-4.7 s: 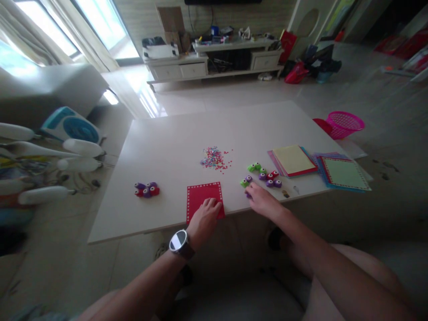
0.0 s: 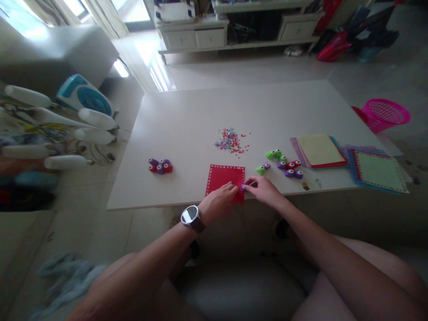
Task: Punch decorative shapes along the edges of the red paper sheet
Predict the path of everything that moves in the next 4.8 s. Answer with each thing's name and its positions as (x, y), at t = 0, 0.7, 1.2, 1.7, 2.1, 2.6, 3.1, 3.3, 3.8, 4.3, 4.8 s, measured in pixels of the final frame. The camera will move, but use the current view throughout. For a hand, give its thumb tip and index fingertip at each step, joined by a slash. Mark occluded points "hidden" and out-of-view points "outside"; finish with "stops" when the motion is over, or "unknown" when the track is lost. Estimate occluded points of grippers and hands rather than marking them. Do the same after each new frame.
purple craft punch: (244, 188) (246, 185) (247, 185) (249, 182) (257, 181) (253, 183) (254, 183) (253, 182) (237, 186) (206, 176) (196, 177)
left hand: (230, 203)/(240, 193) (230, 201)/(246, 187) (231, 200)/(245, 186) (229, 200)/(238, 191) (229, 201)/(238, 192) (229, 201)/(238, 193) (229, 201)/(238, 193) (228, 200)/(238, 193) (242, 191)/(236, 187) (206, 181)/(208, 179) (191, 179)/(197, 175)
right hand: (243, 186)/(243, 188) (244, 186)/(244, 186) (244, 186)/(243, 185) (247, 183)/(247, 181) (255, 182)/(252, 179) (250, 185)/(242, 179) (256, 184)/(248, 179) (256, 184)/(248, 180) (240, 190)/(234, 187) (238, 193)/(230, 189) (238, 196)/(231, 197)

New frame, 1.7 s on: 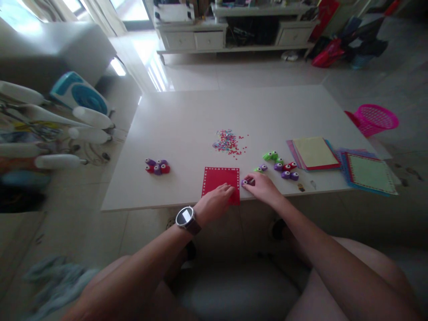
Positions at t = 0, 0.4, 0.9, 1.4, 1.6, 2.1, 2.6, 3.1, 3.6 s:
purple craft punch: (246, 184) (254, 182) (251, 184) (251, 184) (251, 184) (235, 187) (203, 177) (194, 178) hidden
left hand: (226, 202)/(235, 192) (226, 202)/(235, 193) (226, 202)/(235, 195) (226, 202)/(235, 195) (226, 202)/(235, 194) (239, 192)/(234, 189) (204, 182)/(205, 180) (189, 180)/(195, 176) (197, 182)/(199, 178)
right hand: (244, 184)/(244, 182) (252, 183)/(249, 180) (248, 187)/(240, 180) (253, 186)/(245, 181) (254, 185)/(246, 182) (238, 192)/(231, 189) (235, 194)/(228, 190) (235, 198)/(229, 198) (236, 199)/(230, 199)

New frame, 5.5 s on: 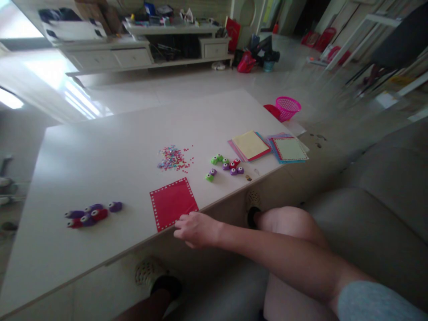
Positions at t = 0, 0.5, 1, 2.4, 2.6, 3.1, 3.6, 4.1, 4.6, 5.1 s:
purple craft punch: (234, 172) (234, 172) (234, 172) (234, 172) (234, 172) (231, 174) (228, 176) (214, 190) (211, 191) (206, 197)
right hand: (185, 239)/(183, 238) (186, 240)/(183, 238) (196, 206)/(195, 207) (209, 190)/(204, 187) (207, 192)/(203, 189) (213, 179)/(214, 177) (225, 178)/(226, 172) (215, 187)/(212, 185) (215, 191)/(209, 192) (207, 197)/(206, 198)

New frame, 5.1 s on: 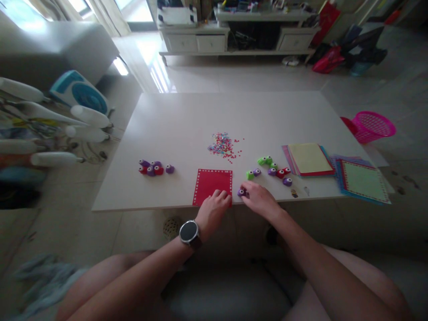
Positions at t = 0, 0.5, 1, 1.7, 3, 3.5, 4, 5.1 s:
purple craft punch: (242, 193) (241, 193) (238, 192) (238, 193) (237, 193) (237, 193) (236, 194) (233, 191)
left hand: (223, 205)/(228, 204) (224, 205)/(228, 205) (223, 205)/(227, 206) (223, 206)/(228, 207) (223, 206)/(227, 207) (224, 206)/(227, 207) (224, 206)/(229, 205) (222, 205)/(232, 195)
right hand: (244, 194)/(242, 194) (241, 195)/(241, 194) (238, 196)/(239, 194) (238, 196)/(237, 195) (239, 196)/(236, 194) (239, 196)/(235, 195) (236, 193)/(235, 193) (233, 190)/(232, 190)

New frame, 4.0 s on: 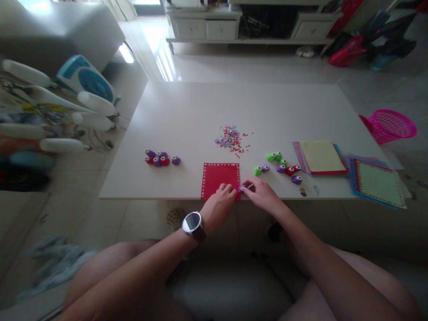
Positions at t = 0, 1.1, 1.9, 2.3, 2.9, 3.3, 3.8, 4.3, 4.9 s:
purple craft punch: (243, 189) (240, 186) (242, 184) (247, 179) (251, 183) (252, 183) (247, 180) (220, 183) hidden
left hand: (230, 200)/(235, 200) (228, 199)/(238, 190) (226, 204)/(240, 188) (228, 205)/(235, 198) (227, 206)/(235, 195) (227, 207)/(236, 196) (231, 197)/(236, 189) (225, 187)/(222, 183) (191, 175)/(198, 171)
right hand: (242, 188)/(242, 188) (239, 185)/(239, 185) (242, 182)/(243, 183) (247, 181)/(245, 179) (249, 185)/(244, 180) (249, 183)/(243, 173) (248, 183)/(243, 177) (228, 193)/(223, 186) (229, 199)/(222, 197)

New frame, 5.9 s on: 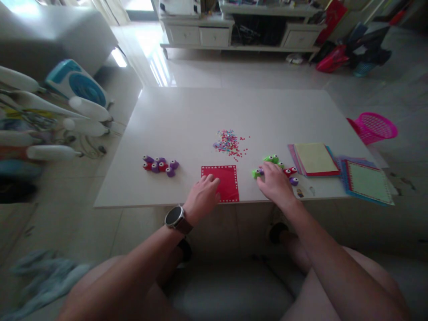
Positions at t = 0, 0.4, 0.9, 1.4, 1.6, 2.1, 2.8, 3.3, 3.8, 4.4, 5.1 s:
green craft punch: (255, 175) (255, 175) (255, 175) (255, 175) (257, 174) (253, 185) (244, 190) (244, 191) (243, 192) stops
left hand: (216, 192)/(218, 188) (222, 200)/(227, 198) (225, 202)/(231, 199) (224, 202)/(230, 199) (224, 203)/(230, 199) (223, 202)/(229, 199) stops
right hand: (259, 177)/(257, 170) (265, 180)/(263, 177) (267, 180)/(262, 179) (261, 179)/(261, 174) (259, 180)/(258, 172) (254, 187)/(250, 183) (248, 192)/(245, 188) (243, 193)/(243, 192) (243, 196)/(241, 194) (244, 197)/(244, 195) (244, 198)/(239, 195)

